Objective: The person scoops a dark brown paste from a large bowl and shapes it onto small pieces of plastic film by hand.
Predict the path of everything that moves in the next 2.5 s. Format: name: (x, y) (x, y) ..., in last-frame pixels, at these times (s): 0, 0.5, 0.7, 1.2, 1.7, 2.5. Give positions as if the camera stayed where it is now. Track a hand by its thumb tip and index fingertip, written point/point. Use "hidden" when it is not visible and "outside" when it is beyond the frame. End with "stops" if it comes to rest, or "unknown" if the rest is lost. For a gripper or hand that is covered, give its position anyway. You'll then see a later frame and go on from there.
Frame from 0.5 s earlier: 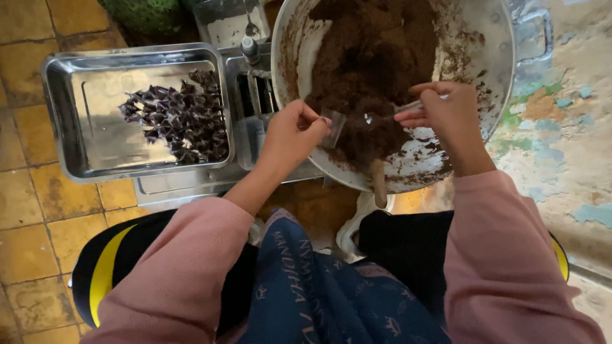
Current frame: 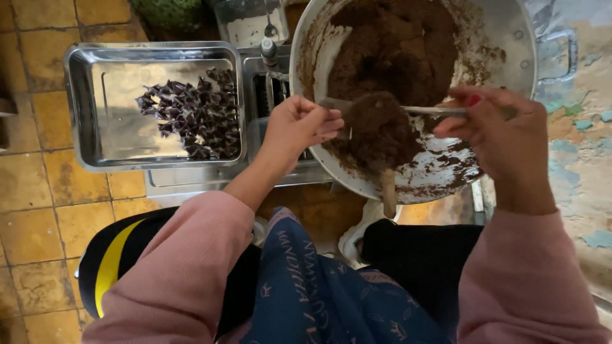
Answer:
metal spoon: (426, 111) (409, 114) (400, 109) (387, 115) (384, 116) (386, 106)
small clear plastic film: (336, 115) (339, 118) (335, 106) (335, 107) (339, 103) (352, 96)
left hand: (321, 108)/(318, 112) (320, 106)/(332, 102) (315, 105)/(330, 108) (310, 108)/(330, 100) (324, 114)/(335, 103) (335, 113)/(343, 108)
right hand: (475, 96)/(457, 89) (435, 120)/(429, 106) (431, 123)/(421, 111) (420, 138)/(408, 130) (407, 141)/(397, 132) (412, 134)/(394, 122)

